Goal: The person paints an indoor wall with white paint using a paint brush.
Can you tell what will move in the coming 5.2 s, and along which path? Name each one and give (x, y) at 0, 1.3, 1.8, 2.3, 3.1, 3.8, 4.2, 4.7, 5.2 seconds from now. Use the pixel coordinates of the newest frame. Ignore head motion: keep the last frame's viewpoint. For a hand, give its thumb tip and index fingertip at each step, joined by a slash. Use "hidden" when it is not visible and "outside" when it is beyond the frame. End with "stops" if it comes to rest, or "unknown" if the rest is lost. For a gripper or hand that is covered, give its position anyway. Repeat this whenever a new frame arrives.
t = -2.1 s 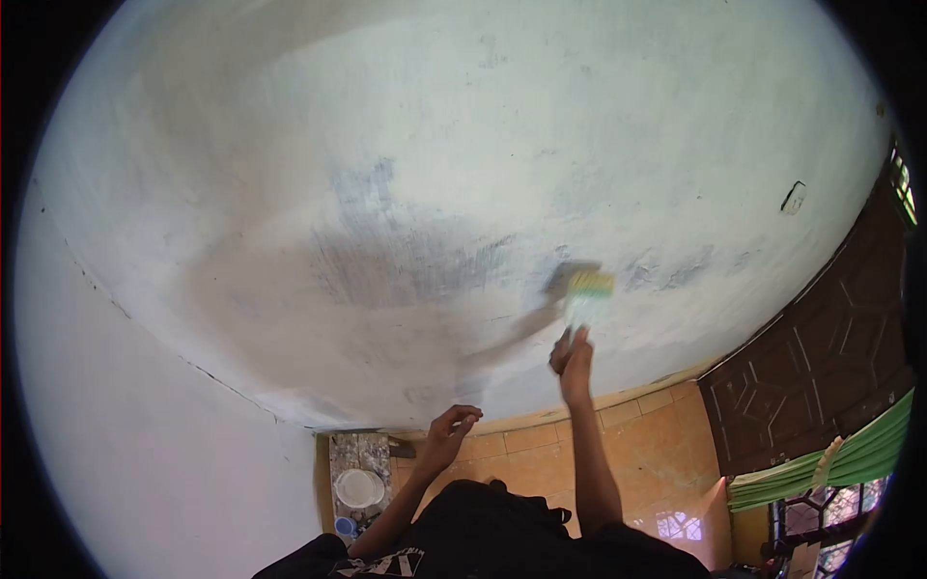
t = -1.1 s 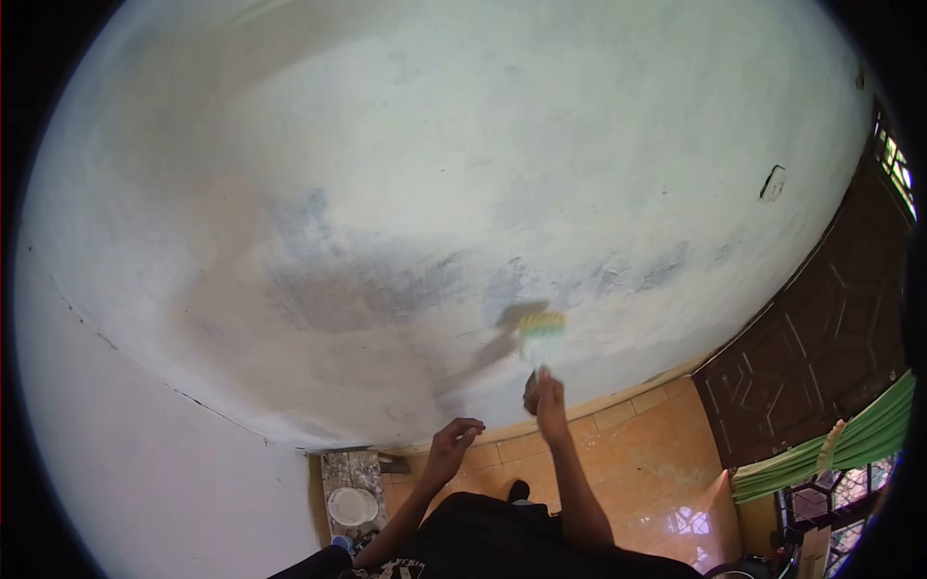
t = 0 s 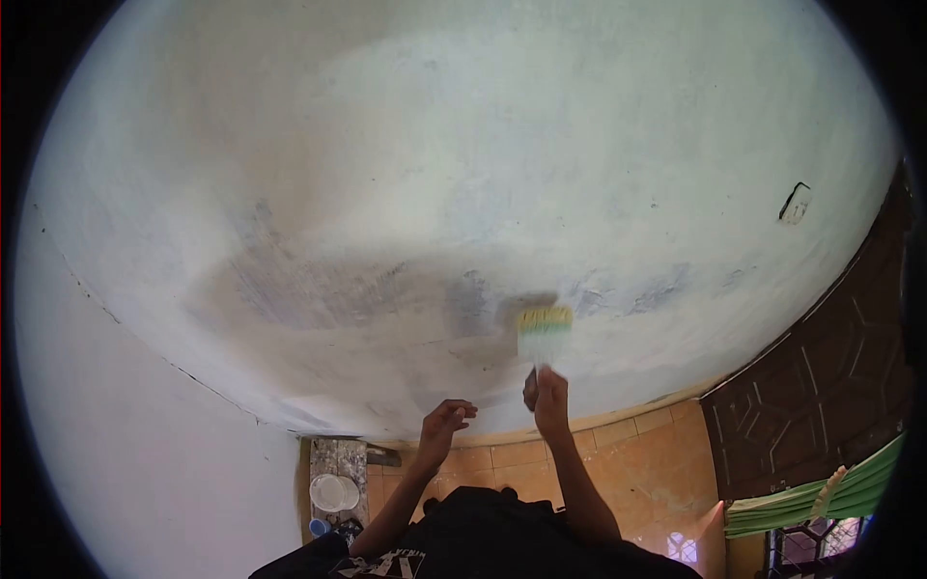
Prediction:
wide paint brush: (543, 336) (528, 361) (534, 370) (558, 354) (572, 332) (570, 353) (614, 323) (652, 302) (665, 300)
left hand: (461, 410)/(469, 407) (453, 393)/(461, 390) (467, 394)/(473, 391) (483, 398)/(489, 395) unknown
right hand: (546, 365)/(537, 393) (534, 381)/(531, 404) (535, 390)/(534, 410) (558, 373)/(553, 398) (573, 358)/(562, 387) (572, 376)/(561, 399) (613, 353)/(593, 374) (651, 328)/(637, 355) (665, 324)/(655, 350)

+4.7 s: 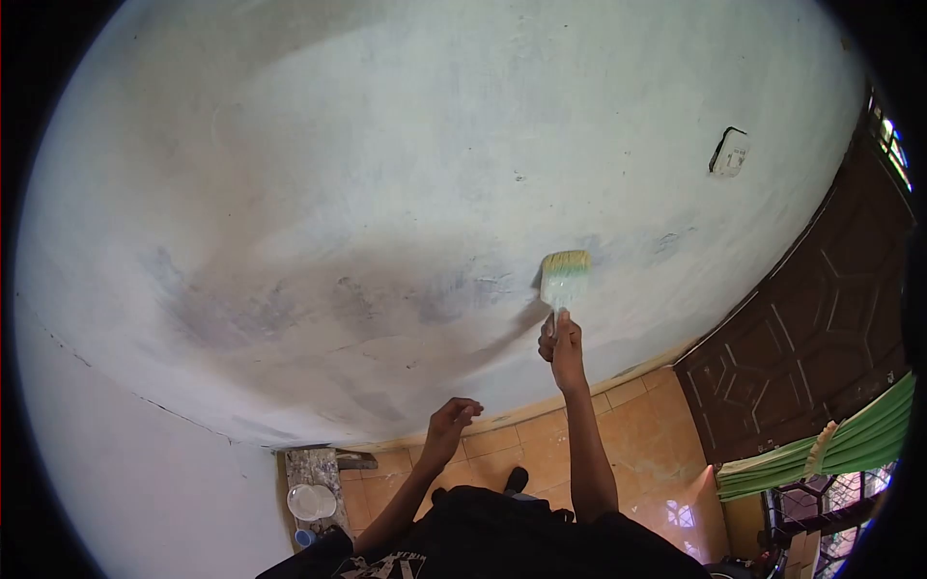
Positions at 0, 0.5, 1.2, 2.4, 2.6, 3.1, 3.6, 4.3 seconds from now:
wide paint brush: (565, 281) (580, 276) (560, 335) (540, 352) (557, 298) (610, 298) (647, 290) (658, 269)
left hand: (470, 408)/(477, 407) (491, 394)/(496, 393) (537, 378)/(541, 377) (503, 391)/(507, 389) (502, 407)/(507, 406) (517, 393)/(522, 393) (578, 380)/(580, 380) (602, 366)/(603, 365)
right hand: (567, 308)/(556, 338) (583, 302)/(575, 332) (566, 356)/(566, 378) (545, 372)/(545, 397) (565, 327)/(557, 356) (614, 323)/(599, 350) (646, 312)/(635, 339) (664, 290)/(657, 315)

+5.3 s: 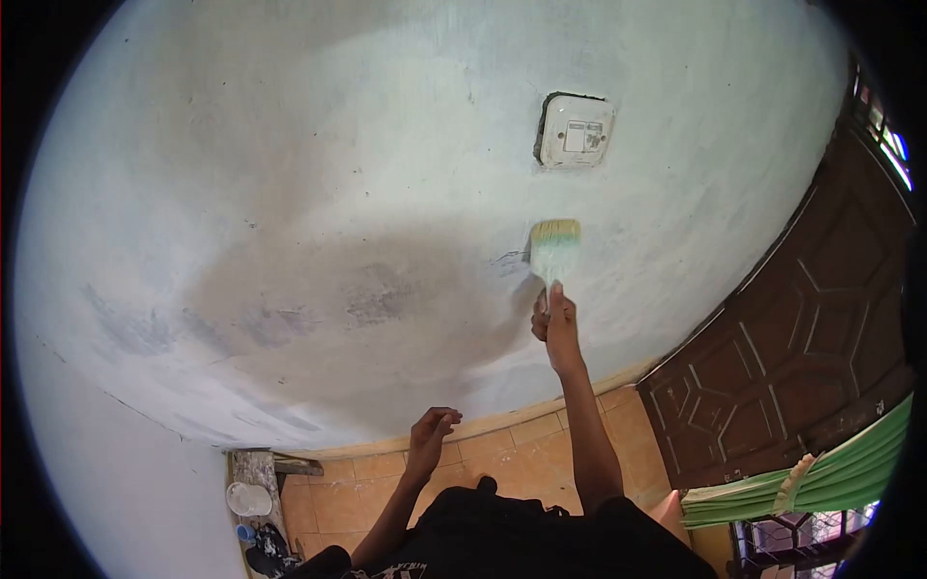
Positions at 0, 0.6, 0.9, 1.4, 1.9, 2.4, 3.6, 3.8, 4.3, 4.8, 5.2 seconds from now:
wide paint brush: (555, 252) (545, 286) (575, 268) (566, 274) (577, 297) (583, 304) (613, 249) (584, 307) (593, 309) (594, 305) (607, 264)
left hand: (450, 417)/(455, 414) (441, 435)/(448, 434) (450, 438)/(457, 437) (448, 428)/(452, 426) (509, 404)/(513, 402) (527, 382)/(528, 378) (556, 370)/(555, 367) (553, 374)/(553, 371) (548, 379)/(548, 376) (537, 378)/(537, 372) (523, 383)/(526, 379)
right hand: (560, 289)/(546, 321) (548, 315)/(538, 342) (576, 304)/(558, 329) (568, 308)/(553, 333) (583, 328)/(573, 354) (591, 335)/(589, 357) (618, 274)/(610, 296) (595, 328)/(592, 350) (601, 330)/(599, 353) (604, 328)/(600, 353) (614, 289)/(605, 314)

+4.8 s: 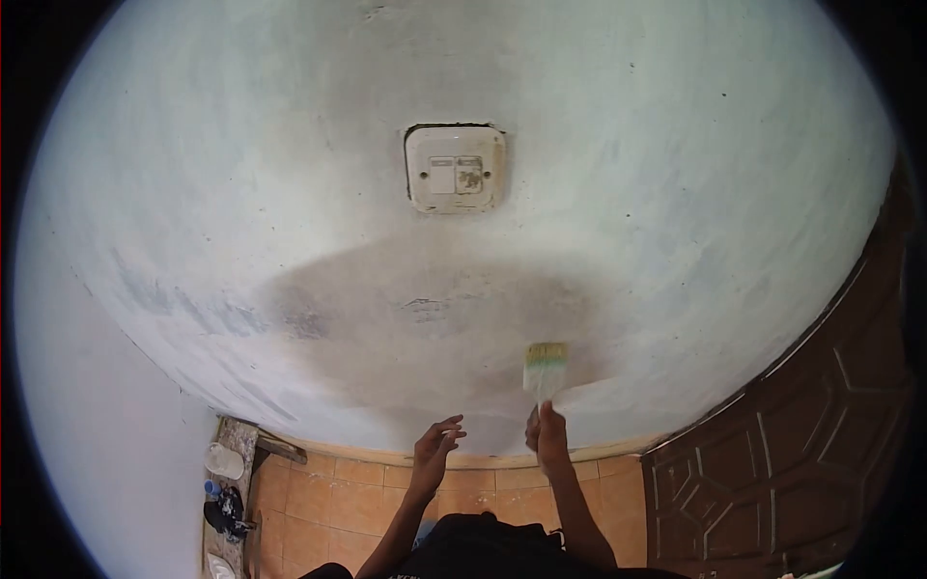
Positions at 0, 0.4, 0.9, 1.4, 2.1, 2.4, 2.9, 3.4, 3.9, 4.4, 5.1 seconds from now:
wide paint brush: (545, 372) (561, 328) (544, 329) (519, 340) (508, 328) (495, 346) (501, 348) (520, 356) (524, 355) (498, 353) (434, 393)
left hand: (454, 433)/(460, 427) (439, 434)/(447, 430) (447, 439)/(453, 434) (454, 442)/(460, 438) (451, 452)/(458, 449) (442, 443)/(449, 440) (437, 436)/(445, 433) (447, 433)/(454, 430) (433, 426)/(439, 425) (417, 412)/(425, 410) (369, 394)/(379, 394)
right hand: (548, 400)/(540, 426) (560, 359)/(547, 385) (538, 365)/(529, 388) (519, 371)/(513, 396) (509, 369)/(500, 394) (496, 379)/(487, 402) (499, 378)/(495, 401) (520, 385)/(515, 409) (518, 384)/(512, 405) (494, 379)/(488, 402) (436, 413)/(436, 438)

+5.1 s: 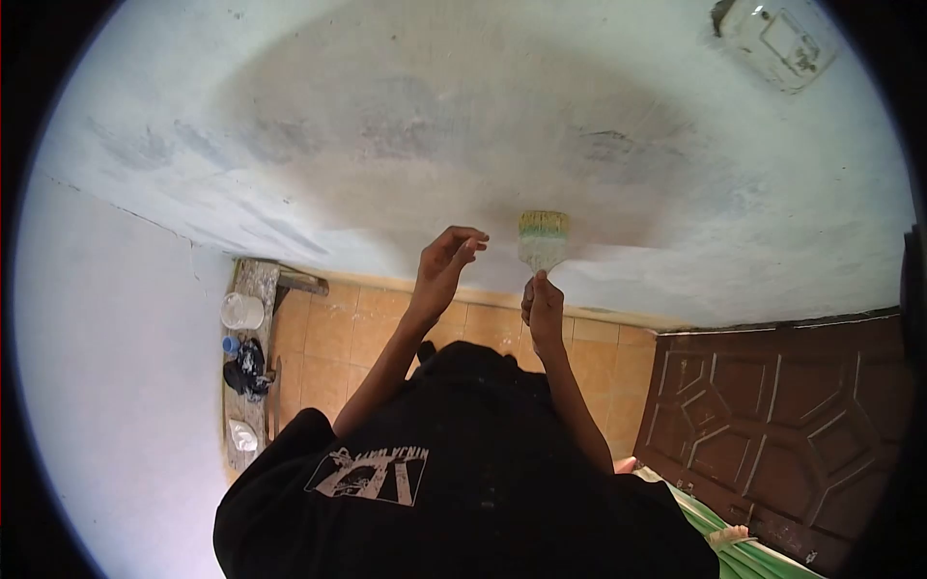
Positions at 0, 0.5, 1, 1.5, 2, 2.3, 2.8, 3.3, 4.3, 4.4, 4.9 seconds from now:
wide paint brush: (542, 242) (535, 235) (521, 229) (528, 213) (517, 209) (515, 201) (504, 206) (506, 200) (589, 202) (583, 202) (619, 205)
right hand: (543, 268)/(536, 298) (523, 267)/(520, 286) (521, 256)/(515, 285) (518, 242)/(508, 267) (510, 236)/(493, 264) (498, 234)/(485, 261) (484, 242)/(476, 267) (493, 231)/(482, 258) (572, 233)/(548, 258) (569, 233)/(550, 258) (605, 240)/(586, 265)

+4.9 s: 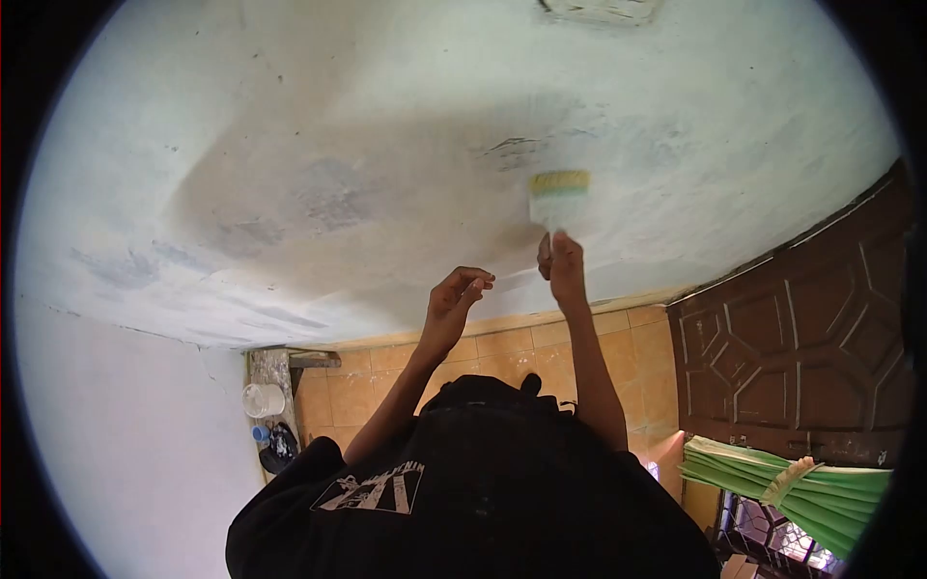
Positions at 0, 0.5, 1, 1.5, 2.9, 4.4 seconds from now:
wide paint brush: (559, 200) (579, 202) (611, 199) (627, 190) (664, 177) (490, 354)
left hand: (481, 280)/(489, 279) (513, 272)/(520, 271) (530, 271)/(536, 269) (571, 271)/(575, 269) (544, 286)/(546, 282) (424, 379)/(432, 373)
right hand: (556, 237)/(548, 267) (582, 235)/(576, 266) (614, 231)/(600, 259) (630, 224)/(623, 254) (663, 222)/(647, 247) (491, 394)/(480, 406)

